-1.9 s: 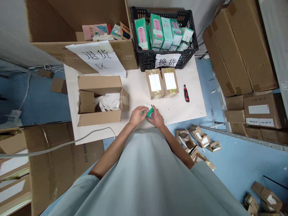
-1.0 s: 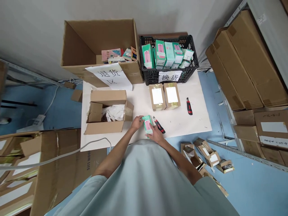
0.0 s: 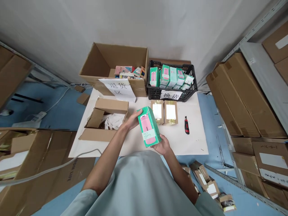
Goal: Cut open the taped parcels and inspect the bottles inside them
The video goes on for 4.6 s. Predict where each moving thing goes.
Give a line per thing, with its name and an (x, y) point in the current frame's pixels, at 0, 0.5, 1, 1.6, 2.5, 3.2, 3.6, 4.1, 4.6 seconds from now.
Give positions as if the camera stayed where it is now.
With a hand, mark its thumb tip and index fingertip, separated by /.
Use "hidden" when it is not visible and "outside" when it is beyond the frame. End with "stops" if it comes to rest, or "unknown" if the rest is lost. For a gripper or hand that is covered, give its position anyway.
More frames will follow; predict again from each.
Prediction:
green and pink product box: (149, 127) (156, 121) (166, 70) (161, 74) stops
open cardboard box with white packing paper: (107, 120) (107, 120) (107, 120) (107, 120) (105, 122) (134, 135) (179, 171) (212, 212) (210, 203)
left hand: (143, 109)/(150, 113) (160, 106)/(157, 107) (166, 80)/(165, 74) (142, 116)/(143, 114) (92, 123)/(93, 120) (114, 130)/(122, 124) (160, 158)/(164, 148) (201, 191)/(200, 182) (192, 188)/(189, 183)
right hand: (156, 133)/(150, 133) (163, 130)/(160, 124) (172, 77)/(171, 75) (150, 117)/(149, 116) (119, 128)/(125, 123) (141, 155)/(152, 145) (188, 202)/(188, 188) outside (207, 205)/(206, 201)

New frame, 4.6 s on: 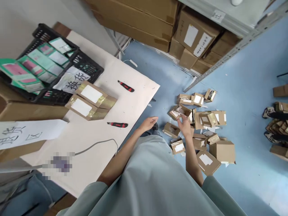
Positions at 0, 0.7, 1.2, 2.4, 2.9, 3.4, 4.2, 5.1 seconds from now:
long taped parcel with white labels: (85, 109) (85, 109) (85, 109) (98, 147) (94, 148) (98, 148) (88, 150) (93, 146)
left hand: (158, 120)/(159, 119) (95, 130)/(101, 126) (61, 154)/(72, 146) (93, 163)/(82, 158) (86, 166)/(83, 162) (87, 162)/(89, 160) (76, 169)/(81, 165) (70, 171)/(75, 162)
right hand: (176, 117)/(178, 114) (112, 117)/(114, 114) (90, 115)/(93, 121) (90, 144)/(105, 142) (96, 152)/(99, 141) (96, 141)/(104, 140) (94, 143)/(97, 140) (103, 131)/(112, 129)

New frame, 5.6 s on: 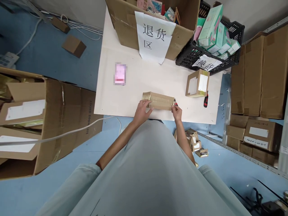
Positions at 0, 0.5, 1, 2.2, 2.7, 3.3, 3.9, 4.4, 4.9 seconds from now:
long taped parcel with white labels: (158, 101) (146, 100) (142, 100) (149, 102) (156, 101) (155, 100) (148, 102) (147, 101) (145, 100)
taped parcel with white labels and yellow tape: (198, 84) (198, 84) (198, 84) (198, 84) (198, 83) (185, 79) stops
red and black utility knife: (176, 103) (176, 103) (176, 103) (176, 103) (176, 103) (176, 103) (175, 107) (166, 105) (144, 101)
left hand: (152, 108)/(152, 101) (132, 101)/(133, 100) (129, 102)/(127, 102) (136, 98)/(133, 95) (188, 96)/(190, 93) (168, 94)/(167, 91) (137, 100)/(133, 93) (136, 102)/(138, 97) (136, 103)/(139, 97)
right hand: (172, 104)/(171, 107) (157, 103)/(158, 104) (155, 101)/(155, 102) (167, 104)/(166, 104) (190, 92)/(199, 90) (179, 90)/(186, 86) (174, 111)/(177, 107) (166, 101)/(165, 102) (143, 102)/(146, 101)

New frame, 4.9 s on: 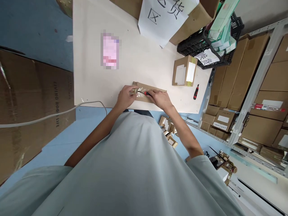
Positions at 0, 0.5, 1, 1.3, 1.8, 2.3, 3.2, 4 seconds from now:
long taped parcel with white labels: (149, 93) (147, 93) (150, 95) (151, 94) (147, 93) (148, 94) (160, 95) (157, 96)
red and black utility knife: (148, 94) (146, 92) (172, 99) (172, 98) (156, 93) (164, 96) (176, 101) (174, 101)
left hand: (136, 94)/(138, 88) (136, 94)/(138, 88) (136, 94)/(137, 87) (139, 91)/(136, 87) (139, 89)/(135, 88) (140, 88)/(136, 88) (169, 95)/(169, 92) (168, 95)/(169, 93)
right hand: (147, 95)/(148, 93) (152, 93)/(148, 92) (171, 98)/(171, 100) (171, 99)/(170, 98) (158, 95)/(153, 94) unknown

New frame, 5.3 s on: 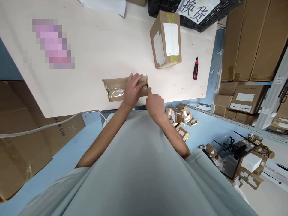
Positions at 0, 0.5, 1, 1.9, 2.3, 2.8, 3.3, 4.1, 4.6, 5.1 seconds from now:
long taped parcel with white labels: (126, 88) (126, 89) (127, 89) (126, 88) (129, 88) (143, 86) (143, 85) (143, 85) (141, 82) (141, 87)
red and black utility knife: (148, 88) (149, 91) (150, 93) (150, 94) (150, 94) (152, 94) (134, 98) (136, 107) (165, 87) (162, 94)
left hand: (147, 85)/(147, 81) (146, 85)/(147, 82) (147, 85)/(147, 82) (148, 88)/(146, 83) (119, 80)/(114, 73) (125, 88)/(122, 86) (127, 86)/(121, 86) (125, 86)/(122, 86) (121, 80)/(120, 80) (126, 83)/(119, 90)

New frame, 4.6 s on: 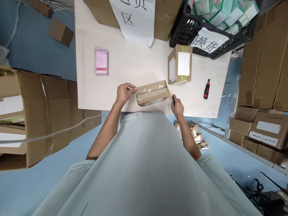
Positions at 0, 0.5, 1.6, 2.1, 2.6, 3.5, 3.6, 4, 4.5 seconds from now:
long taped parcel with white labels: (153, 93) (152, 97) (146, 92) (149, 87) (148, 83) (144, 90) stops
red and black utility knife: (174, 100) (169, 106) (169, 106) (169, 106) (170, 99) (145, 92) (140, 92) (137, 90) (145, 90)
left hand: (137, 89)/(136, 89) (140, 92)/(134, 96) (130, 77)/(127, 77) (134, 91)/(131, 88) (134, 88)/(130, 82) (131, 94)/(132, 89) stops
right hand: (173, 102)/(175, 95) (166, 89)/(165, 94) (160, 83)/(160, 88) (166, 91)/(164, 92) (168, 98)/(168, 96) (145, 93)/(145, 88) (141, 93)/(141, 89) (141, 90)/(138, 89) (145, 90)/(147, 92)

